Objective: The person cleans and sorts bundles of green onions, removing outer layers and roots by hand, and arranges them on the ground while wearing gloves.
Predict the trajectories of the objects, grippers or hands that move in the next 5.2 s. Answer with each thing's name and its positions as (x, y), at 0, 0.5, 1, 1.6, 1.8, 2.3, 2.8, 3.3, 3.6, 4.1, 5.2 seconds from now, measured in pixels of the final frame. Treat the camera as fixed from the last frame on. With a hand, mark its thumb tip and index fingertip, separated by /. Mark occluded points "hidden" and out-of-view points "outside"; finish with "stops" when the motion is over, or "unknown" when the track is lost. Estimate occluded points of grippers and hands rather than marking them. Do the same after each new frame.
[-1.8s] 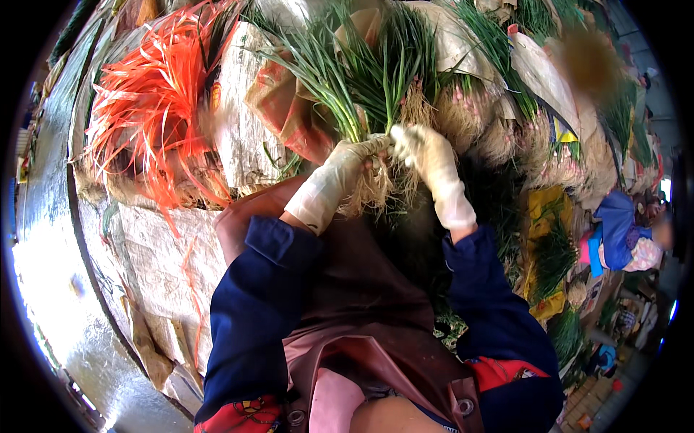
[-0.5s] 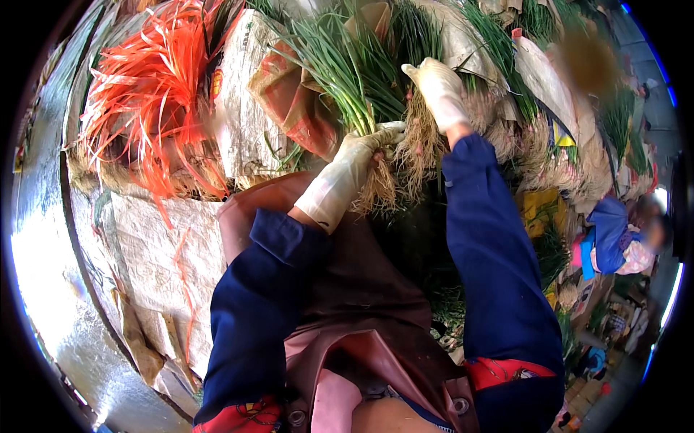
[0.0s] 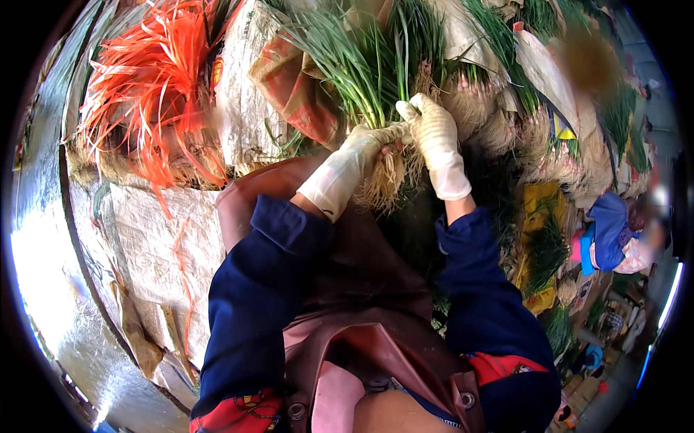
large bunch of green onions: (367, 106) (373, 121) (363, 121) (368, 129) (369, 129) (358, 137) (327, 119) (352, 127) (353, 125) (340, 98) (371, 138)
left hand: (403, 125)/(402, 132) (403, 147)/(409, 149) (386, 143)/(395, 145) (399, 154)/(404, 158) (394, 157)/(400, 162) (379, 170)/(389, 179) (363, 127)/(371, 128) (382, 148)/(389, 149) (381, 154)/(391, 159) (369, 109)/(382, 112) (399, 164)/(406, 161)
right hand: (402, 105)/(409, 111) (430, 185)/(425, 194) (455, 177)/(462, 184) (393, 181)/(397, 178) (416, 141)/(406, 156) (440, 167)/(442, 174) (402, 133)/(406, 133) (407, 120)/(393, 134) (417, 155)/(410, 158) (413, 80)/(422, 63) (414, 177)/(421, 165)

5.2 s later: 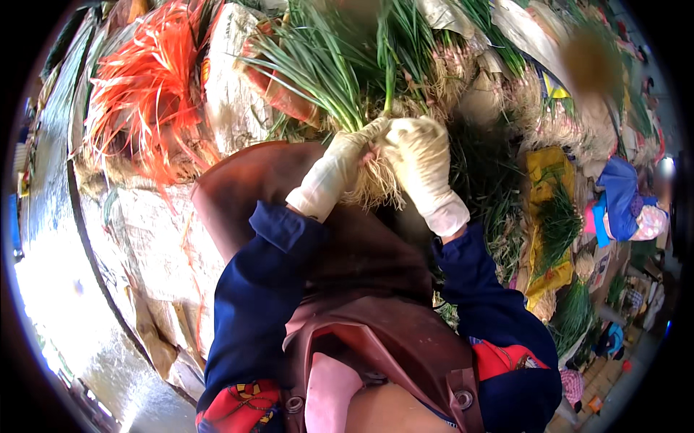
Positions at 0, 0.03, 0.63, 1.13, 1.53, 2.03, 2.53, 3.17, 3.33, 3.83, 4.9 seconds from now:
large bunch of green onions: (347, 108) (345, 111) (336, 110) (336, 111) (346, 110) (327, 110) (331, 113) (328, 110) (335, 110) (345, 119) (347, 119)
left hand: (377, 129)/(385, 127) (378, 131)/(386, 128) (369, 130)/(381, 130) (366, 134)/(380, 130) (373, 145)/(384, 137) (362, 122)/(366, 121) (368, 134)/(367, 133) (356, 125)/(361, 117) (362, 127)/(368, 123) (365, 142)/(377, 139) (375, 142)/(375, 147)
right hand: (390, 137)/(394, 123) (384, 144)/(388, 129) (397, 106)/(394, 95) (403, 131)/(400, 132) (401, 52)/(406, 45) (399, 109)/(384, 104) (370, 103)/(380, 109) (433, 107)/(446, 111) (416, 114)/(431, 119) (382, 101)/(365, 109) (375, 125)/(375, 131)

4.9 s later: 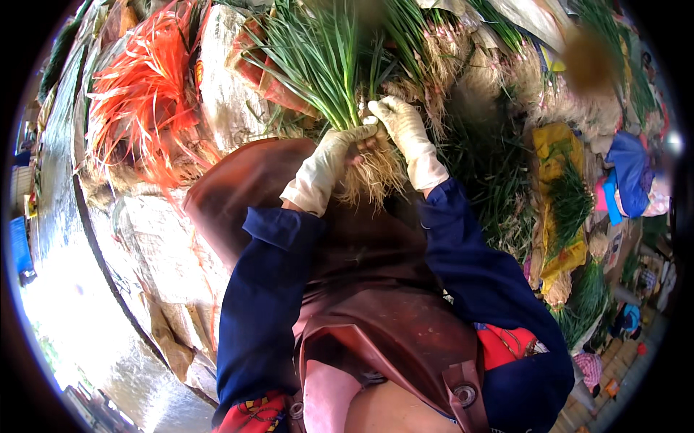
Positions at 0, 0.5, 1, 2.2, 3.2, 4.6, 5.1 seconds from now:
large bunch of green onions: (342, 104) (347, 104) (343, 104) (347, 111) (334, 109) (346, 118) (349, 112)
left hand: (372, 125)/(373, 130) (371, 132)/(376, 131) (363, 136)/(372, 131) (378, 138)/(383, 138) (355, 131)/(368, 126) (367, 153)/(375, 150) (370, 138)/(374, 143)
right hand: (371, 108)/(372, 114) (379, 94)/(361, 108) (399, 124)/(401, 123) (386, 100)/(390, 104) (410, 145)/(409, 137) (385, 145)/(392, 149) (386, 118)/(383, 122)

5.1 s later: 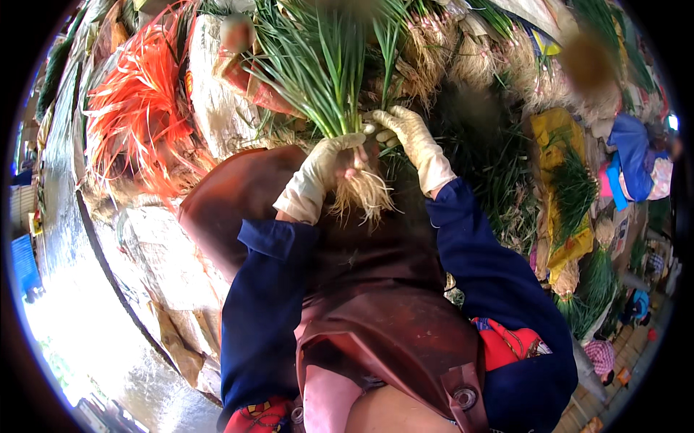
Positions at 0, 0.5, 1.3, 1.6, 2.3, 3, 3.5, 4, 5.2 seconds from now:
large bunch of green onions: (337, 110) (307, 115) (327, 78) (334, 85) (323, 93) (324, 92) (329, 89) (322, 93) (333, 93)
left hand: (360, 136)/(365, 140) (323, 137)/(333, 127) (359, 94)/(377, 90) (369, 102)/(382, 103) (346, 102)/(359, 95) (344, 102)/(355, 95) (352, 101)/(369, 100) (346, 109)/(358, 102) (356, 103)/(375, 103)
right hand: (377, 114)/(374, 119) (416, 133)/(425, 141) (391, 113)/(390, 110) (370, 81)/(371, 85) (404, 96)/(419, 102) (398, 54)/(413, 65) (386, 117)/(383, 112) (388, 115)/(395, 115) (371, 86)/(368, 94)

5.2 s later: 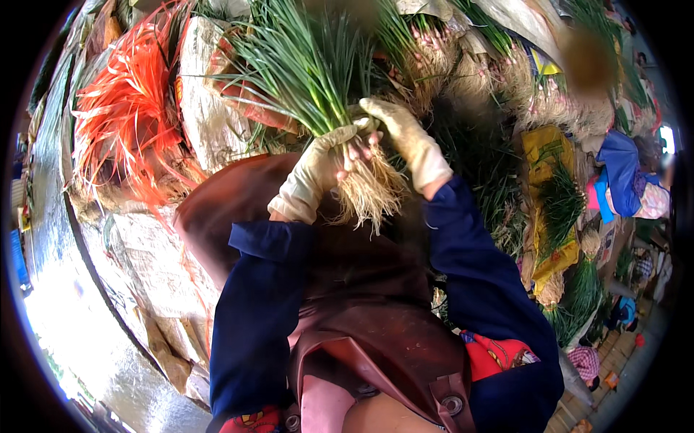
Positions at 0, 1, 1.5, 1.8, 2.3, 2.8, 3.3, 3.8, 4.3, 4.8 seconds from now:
large bunch of green onions: (329, 114) (329, 100) (335, 99) (336, 107) (331, 116) (344, 122) (193, 220) (141, 298) (177, 292) (178, 293)
left hand: (352, 125)/(371, 125) (355, 122)/(370, 117) (363, 122)/(384, 130) (364, 131)/(381, 138) (357, 135)/(375, 132) (383, 131)/(395, 130) (254, 266)/(257, 228) (153, 282)/(153, 272) (195, 285)/(197, 281) (211, 285)/(194, 285)
right hand: (368, 105)/(364, 112) (423, 33)/(427, 37) (393, 121)/(385, 121) (384, 110)/(375, 109) (377, 107)/(364, 117) (437, 147)/(433, 119) (241, 322)/(208, 258) (169, 236)/(169, 195) (158, 233)/(165, 199) (156, 240)/(164, 204)

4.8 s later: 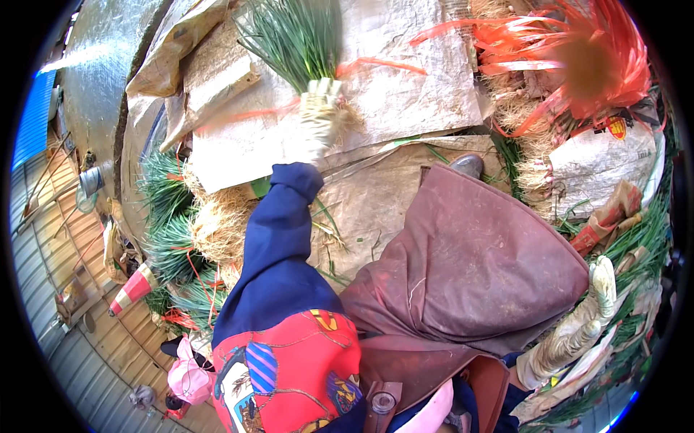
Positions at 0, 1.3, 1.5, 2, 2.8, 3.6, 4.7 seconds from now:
small bunch of green onions: hidden hidden hidden hidden (590, 290) (574, 300) (578, 292)
left hand: (343, 111)/(335, 84) (586, 226)/(601, 170) (603, 338)/(622, 309) (569, 320)/(574, 305) (553, 316)/(548, 316) (539, 315)/(536, 313) (547, 310)/(541, 315)
right hand: (600, 328)/(607, 275) (553, 294)/(548, 290) (556, 277)/(568, 289) (584, 306)/(591, 302) (562, 307)/(560, 297) (505, 346)/(514, 345) (559, 302)/(554, 300)

